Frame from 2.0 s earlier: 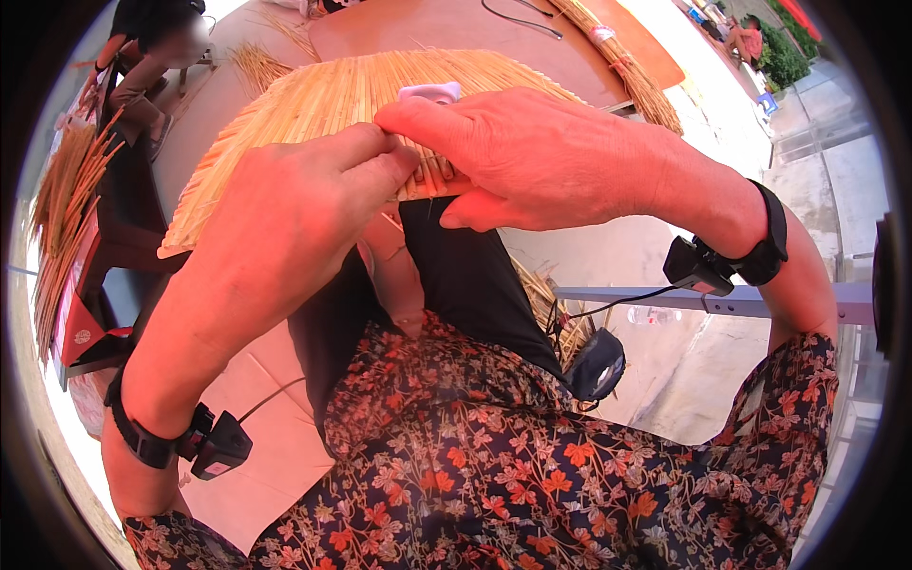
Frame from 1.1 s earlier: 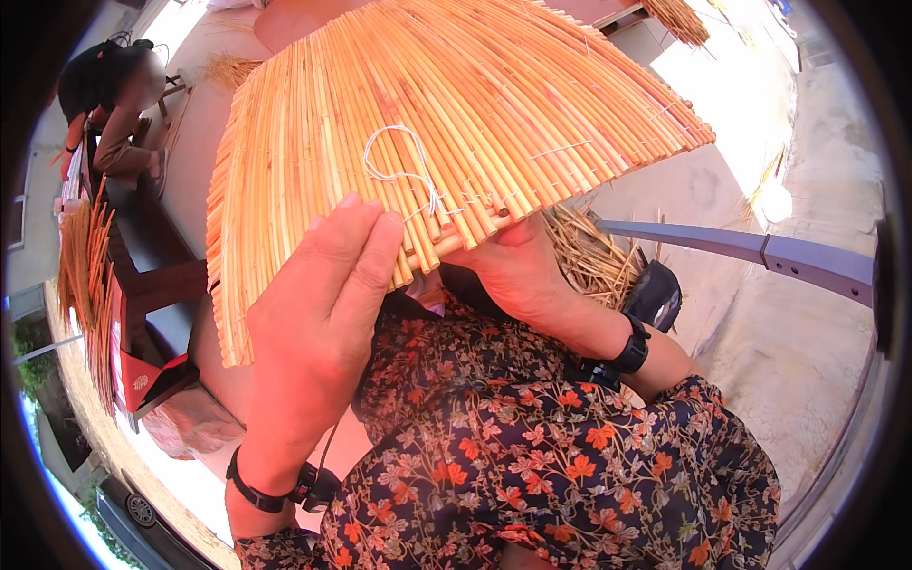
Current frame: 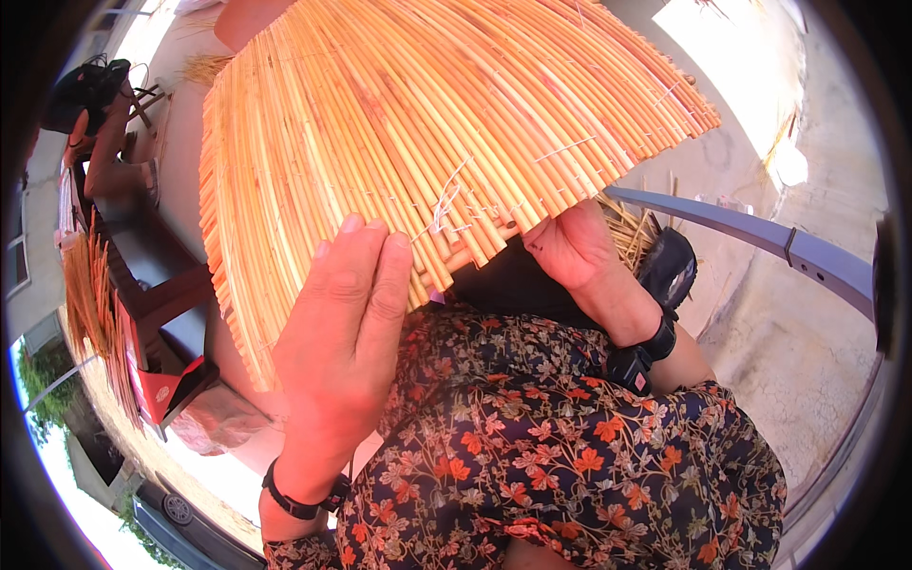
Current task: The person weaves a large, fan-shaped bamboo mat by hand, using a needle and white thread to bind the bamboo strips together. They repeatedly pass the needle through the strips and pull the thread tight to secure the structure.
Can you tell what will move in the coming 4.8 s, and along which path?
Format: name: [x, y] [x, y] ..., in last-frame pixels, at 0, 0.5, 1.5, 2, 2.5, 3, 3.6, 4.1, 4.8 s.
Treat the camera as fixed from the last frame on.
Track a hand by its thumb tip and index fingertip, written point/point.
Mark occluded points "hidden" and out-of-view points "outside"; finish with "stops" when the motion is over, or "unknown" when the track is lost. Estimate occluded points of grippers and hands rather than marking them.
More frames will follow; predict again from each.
fan-shaped bamboo mat: [410, 97] [411, 93] hidden hidden hidden hidden [202, 190] [312, 110] [234, 146]
white thread: [449, 197] [445, 223] hidden hidden hidden [287, 77] hidden hidden hidden
left hand: [389, 288]/[394, 242] [367, 287]/[392, 240] unknown
right hand: [549, 162]/[521, 146] [584, 146]/[575, 143] outside unknown

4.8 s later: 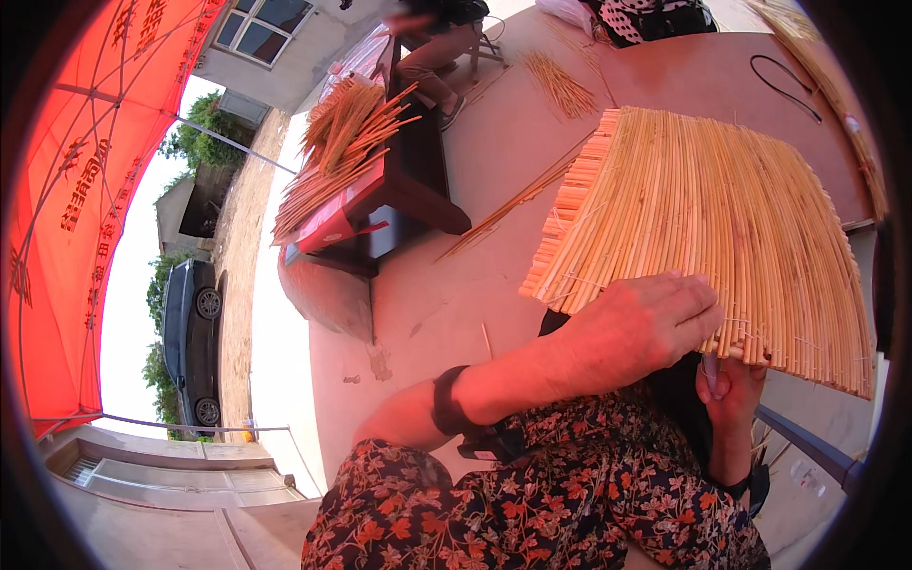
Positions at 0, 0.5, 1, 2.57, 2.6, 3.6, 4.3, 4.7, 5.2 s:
fan-shaped bamboo mat: [705, 221] [714, 227] [710, 244] [738, 271] [739, 271] [723, 289] [691, 283] [676, 278] [673, 271]
left hand: [688, 339]/[710, 313] [688, 335]/[715, 305] [690, 310]/[712, 299] [640, 343]/[668, 332] [641, 345]/[668, 335] [617, 360]/[640, 347] [518, 461]/[538, 414] [565, 339]/[594, 378] [565, 334]/[588, 346]
right hand: [731, 352]/[733, 335] [733, 337]/[734, 329] [747, 316]/[743, 298] [683, 367]/[677, 361] [682, 370]/[678, 362] [684, 412]/[660, 452] [673, 449]/[661, 437] [672, 447]/[657, 424] [668, 438]/[653, 435]

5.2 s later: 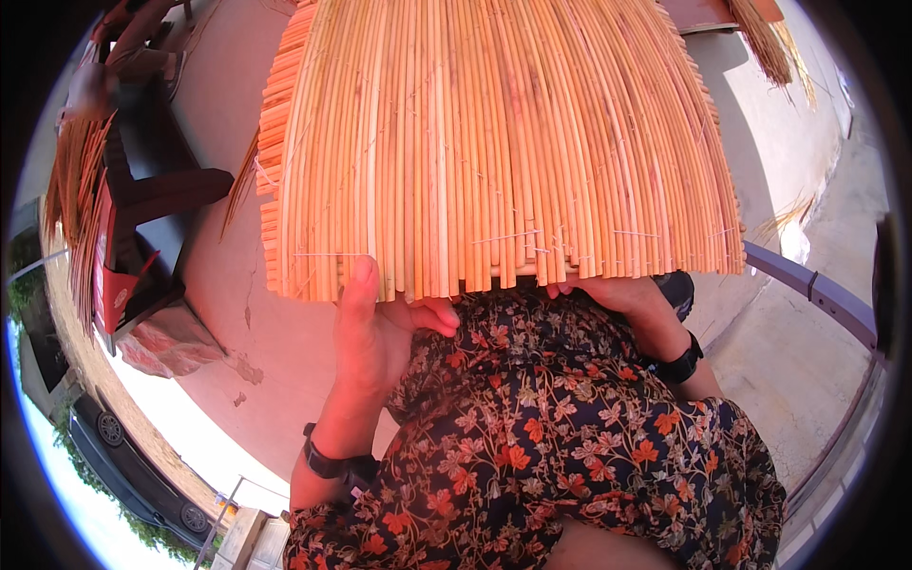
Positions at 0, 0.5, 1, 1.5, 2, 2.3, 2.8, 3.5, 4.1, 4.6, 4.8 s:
fan-shaped bamboo mat: [484, 107] [496, 108] [510, 114] [527, 100] [525, 106] [534, 107] [630, 27] outside [651, 76] [637, 90] [624, 92]
left hand: [381, 260]/[420, 250] [413, 263]/[415, 244] [439, 385]/[418, 343] [431, 284]/[476, 242] [468, 272]/[496, 232] [475, 244]/[498, 212] [409, 216]/[529, 120] unknown
right hand: [566, 284]/[547, 286] [557, 280]/[550, 281] [577, 272]/[561, 278] [570, 262]/[556, 279] [567, 249]/[544, 265] [563, 264]/[542, 258] [607, 234]/[584, 196] outside [620, 271]/[592, 247] [568, 265]/[544, 274] [556, 261]/[528, 263]

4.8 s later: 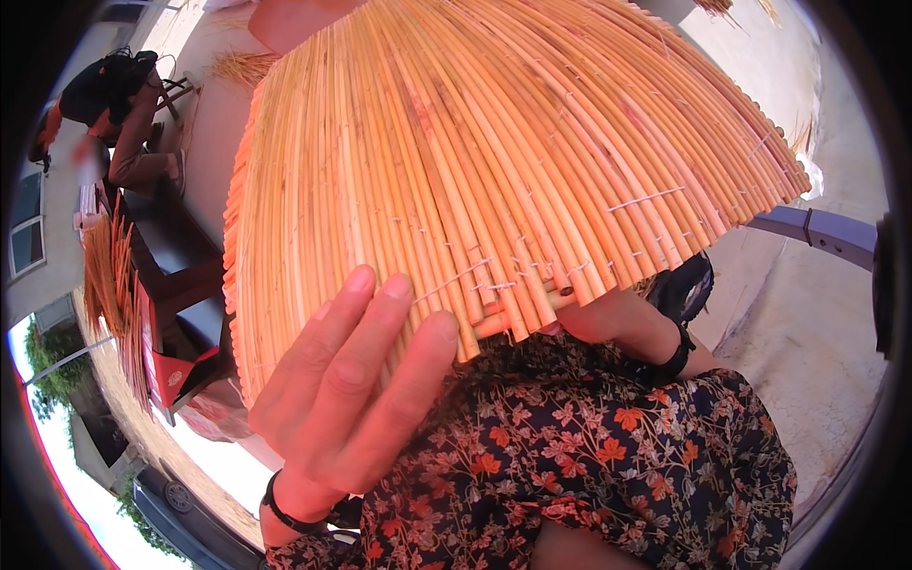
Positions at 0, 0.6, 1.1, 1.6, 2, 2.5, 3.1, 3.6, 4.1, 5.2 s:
fan-shaped bamboo mat: [463, 142] [473, 158] [457, 172] [422, 181] [449, 176] [442, 177] [455, 157] [425, 147] [427, 147] [414, 104]
white thread: hidden hidden hidden hidden hidden hidden hidden [485, 287] hidden [524, 157]
left hand: [410, 353]/[431, 313] [421, 366]/[448, 344] [426, 370]/[457, 341] [413, 368]/[436, 340] [426, 369]/[453, 338] [422, 366]/[447, 335] [429, 341]/[458, 304] [428, 291]/[457, 265] [444, 288]/[468, 264] [461, 377]/[446, 363]
right hand: [503, 292]/[484, 298] [545, 294]/[493, 283] [539, 308]/[497, 293] [531, 309]/[493, 282] [564, 317]/[521, 287] [550, 357]/[510, 308] [558, 305]/[506, 294] [530, 296]/[516, 270] [471, 266]/[468, 252] [598, 33]/[581, 44]

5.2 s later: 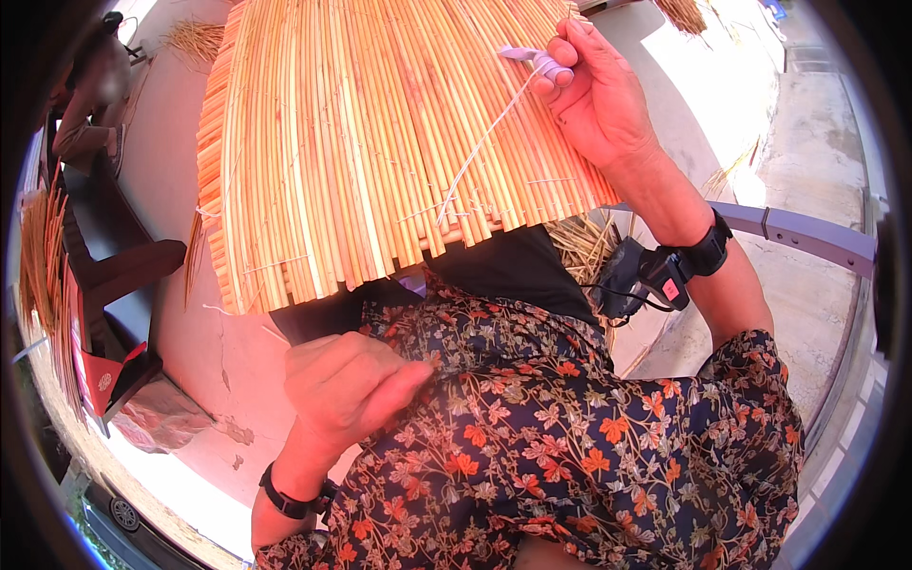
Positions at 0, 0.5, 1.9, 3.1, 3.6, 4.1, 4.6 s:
sewing needle: [573, 17] outside [497, 11] [447, 68] [446, 58] [437, 61] [439, 63]
white thread: [487, 138] [519, 109] [448, 81] [439, 129] [441, 114] [441, 120] [389, 106]
left hand: [416, 373]/[401, 357] [450, 195]/[440, 186] [417, 93]/[419, 66] [413, 139]/[420, 131] [423, 119]/[424, 95] [429, 131]/[420, 133] [330, 107]/[350, 114]
right hand: [581, 25]/[563, 33] outside outside/[478, 10] [458, 61]/[444, 85] [468, 46]/[444, 68] [452, 53]/[435, 71] [447, 54]/[441, 78]

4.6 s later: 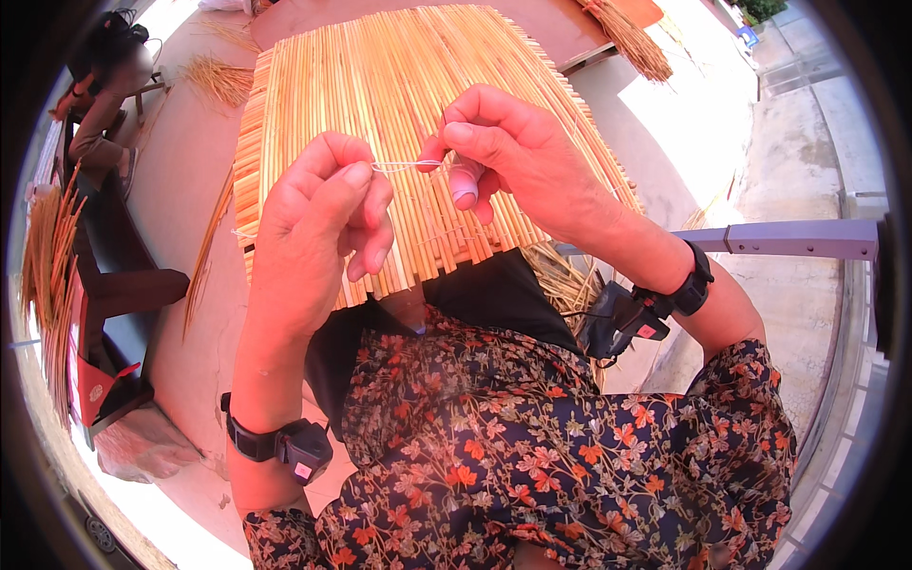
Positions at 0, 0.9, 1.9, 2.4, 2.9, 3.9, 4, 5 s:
fan-shaped bamboo mat: [409, 131] [409, 131] [409, 131] [409, 131] [409, 131] [409, 131] [409, 131] [389, 168]
sewing needle: [443, 131] [481, 57] [517, 138] [485, 68] [534, 37] hidden hidden [474, 177]
white thread: [403, 165] [432, 143] [444, 194] [439, 163] [437, 119] [491, 152] [496, 147] [432, 201]
left hand: [358, 162]/[372, 169] [369, 223]/[369, 231] [358, 157]/[340, 138] [415, 202]/[416, 195] [441, 401]/[464, 337] [417, 242]/[418, 226] [420, 244]/[420, 227] [416, 278]/[432, 261]
right hand: [449, 124]/[444, 143] [503, 71]/[479, 85] [542, 142]/[511, 155] [494, 74]/[465, 94] [559, 46]/[537, 68] [628, 25]/[610, 32] [635, 22]/[618, 28] [482, 174]/[481, 184]

